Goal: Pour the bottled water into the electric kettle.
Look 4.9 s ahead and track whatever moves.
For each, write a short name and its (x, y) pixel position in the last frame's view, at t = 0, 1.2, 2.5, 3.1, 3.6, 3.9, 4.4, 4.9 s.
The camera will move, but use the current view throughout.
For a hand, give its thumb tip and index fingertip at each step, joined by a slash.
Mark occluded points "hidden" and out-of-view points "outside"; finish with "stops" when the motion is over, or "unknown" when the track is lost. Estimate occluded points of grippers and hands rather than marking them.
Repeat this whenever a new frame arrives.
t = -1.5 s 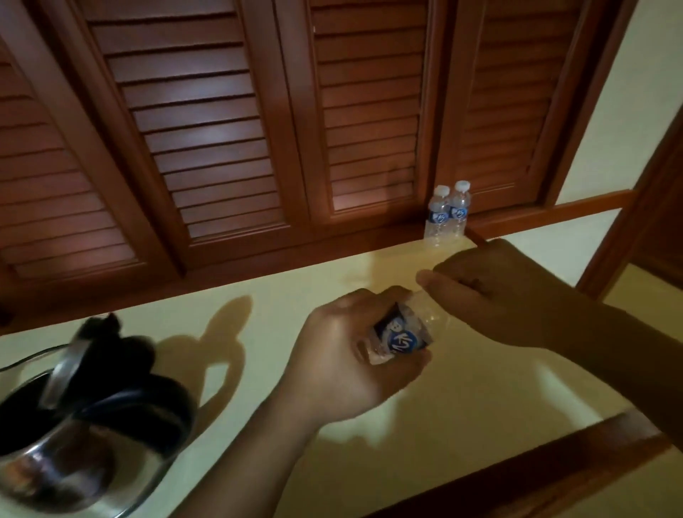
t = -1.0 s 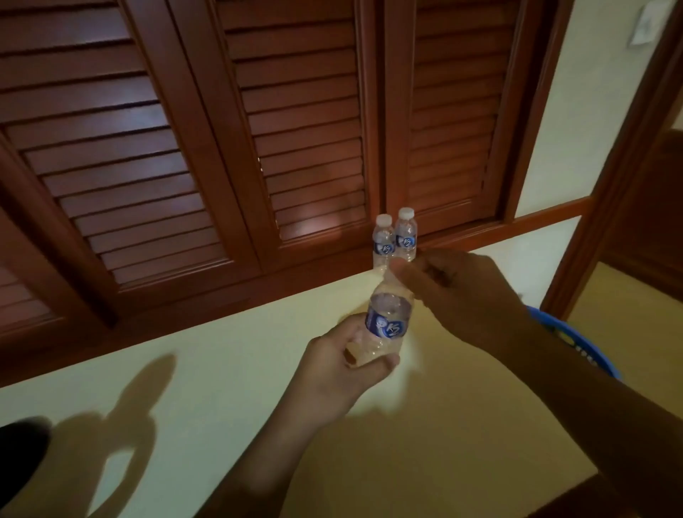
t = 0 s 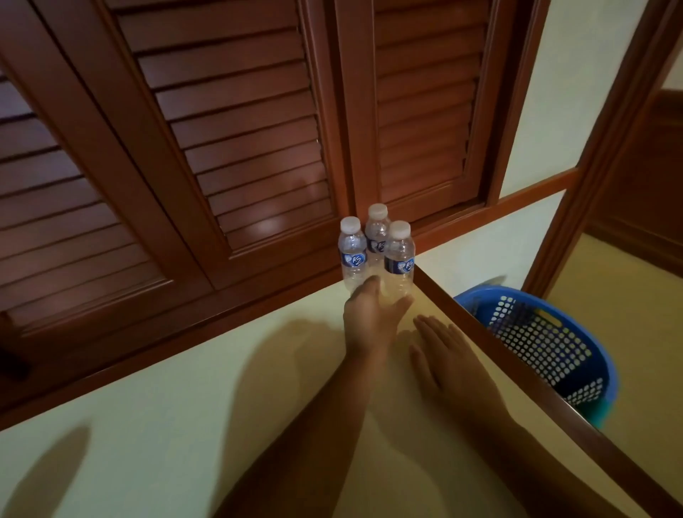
small plastic water bottle: (398, 263) hidden hidden hidden (340, 338) stops

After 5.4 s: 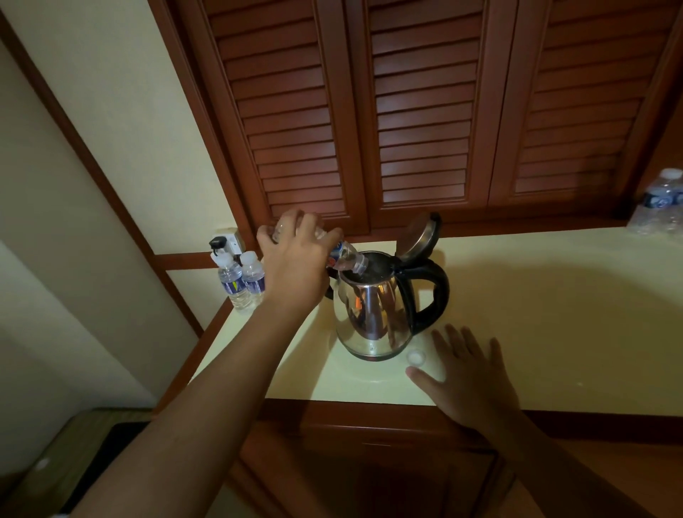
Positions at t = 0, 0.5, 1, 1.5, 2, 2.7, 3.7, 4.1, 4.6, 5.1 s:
small plastic water bottle: (330, 249) (335, 242) (337, 228) (320, 265) (305, 347) (311, 361) (630, 283) outside outside outside
white bottle cap: (416, 358) (416, 358) (415, 357) (413, 346) (381, 337) (386, 343) (666, 266) outside outside outside
left hand: (306, 271)/(328, 234) (326, 264)/(344, 231) (332, 253)/(350, 229) (323, 286)/(313, 248) (342, 373)/(341, 327) (368, 389)/(369, 341) (633, 337)/(622, 295) outside outside outside/(668, 220)
right hand: (413, 366)/(435, 325) (414, 364)/(433, 326) (415, 366)/(427, 354) (408, 354)/(412, 340) (382, 352)/(376, 323) (403, 360)/(395, 324) (662, 257)/(657, 294) outside outside outside

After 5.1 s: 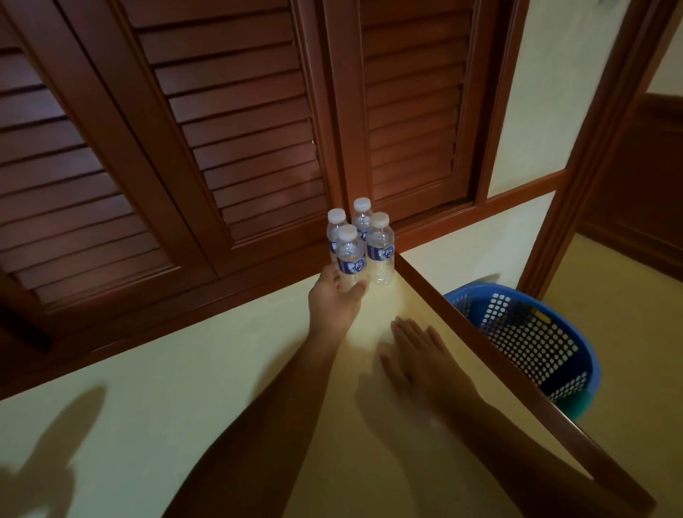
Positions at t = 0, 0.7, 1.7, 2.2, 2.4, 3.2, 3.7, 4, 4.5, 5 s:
small plastic water bottle: (350, 260) hidden hidden hidden hidden hidden (222, 364) stops
white bottle cap: (347, 232) hidden hidden hidden hidden hidden (223, 322) stops
left hand: (366, 284)/(348, 268) outside/(70, 515) unknown
right hand: (392, 351)/(392, 320) outside/(88, 499) unknown

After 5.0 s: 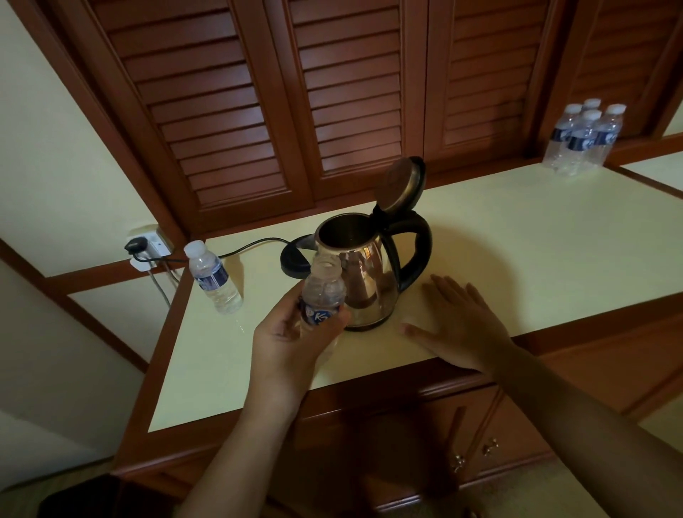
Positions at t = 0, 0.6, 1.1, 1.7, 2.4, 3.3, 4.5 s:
small plastic water bottle: (321, 305) (285, 248) (287, 227) (296, 211) (302, 188) (322, 286) outside
white bottle cap: hidden hidden hidden hidden hidden (399, 314) outside
left hand: (343, 317)/(332, 282) (309, 260)/(298, 232) (294, 238)/(290, 198) (281, 236)/(301, 196) (297, 215)/(327, 188) (340, 302)/(321, 257) (675, 208)/outside
right hand: (404, 325)/(426, 277) (405, 328)/(424, 279) (405, 328)/(420, 280) (406, 329)/(420, 281) (407, 326)/(420, 282) (396, 332)/(403, 310) outside

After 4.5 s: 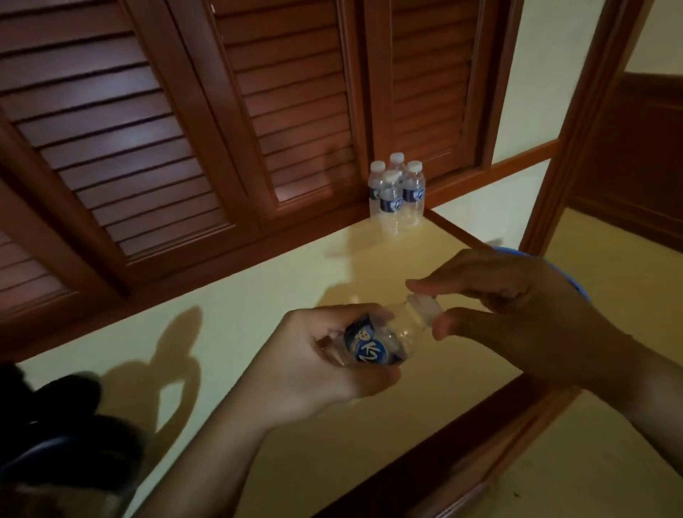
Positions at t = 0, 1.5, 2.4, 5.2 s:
small plastic water bottle: (376, 339) (438, 201) (436, 197) hidden
white bottle cap: (425, 309) (438, 176) (437, 172) hidden
left hand: (390, 374)/(396, 331) (447, 219)/(430, 211) (326, 301)/(329, 279) outside
right hand: (433, 331)/(410, 282) (450, 261)/(448, 247) (357, 290)/(339, 270) outside

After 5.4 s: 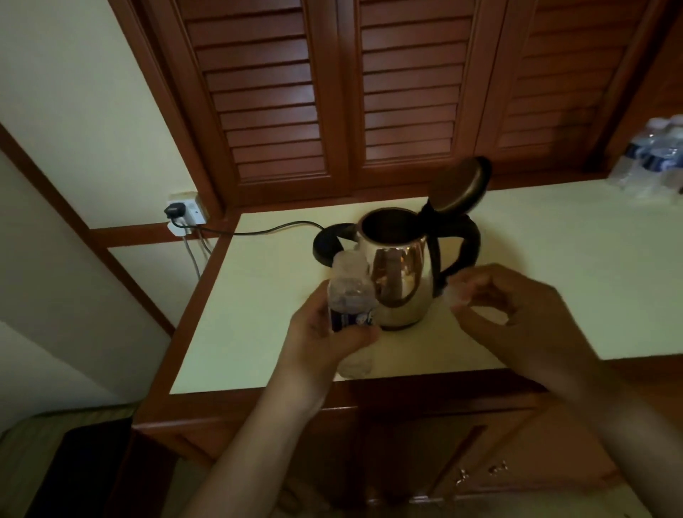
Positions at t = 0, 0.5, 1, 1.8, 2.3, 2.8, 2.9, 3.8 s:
small plastic water bottle: (351, 312) (376, 340) (369, 264) (341, 225) (349, 205) (351, 184) (355, 183) (342, 178)
white bottle cap: (454, 296) (457, 312) (459, 324) stops
left hand: (380, 331)/(373, 286) (404, 346)/(393, 303) (409, 273)/(374, 224) (334, 247)/(344, 200) (333, 228)/(358, 187) (349, 217)/(376, 183) (350, 218)/(380, 182) (330, 210)/(365, 179)
right hand: (454, 309)/(457, 299) (456, 334)/(457, 315) (449, 330)/(464, 287) (450, 328)/(463, 285) (451, 328)/(461, 288) (453, 327)/(454, 297) (454, 328)/(452, 302) (456, 328)/(460, 320)

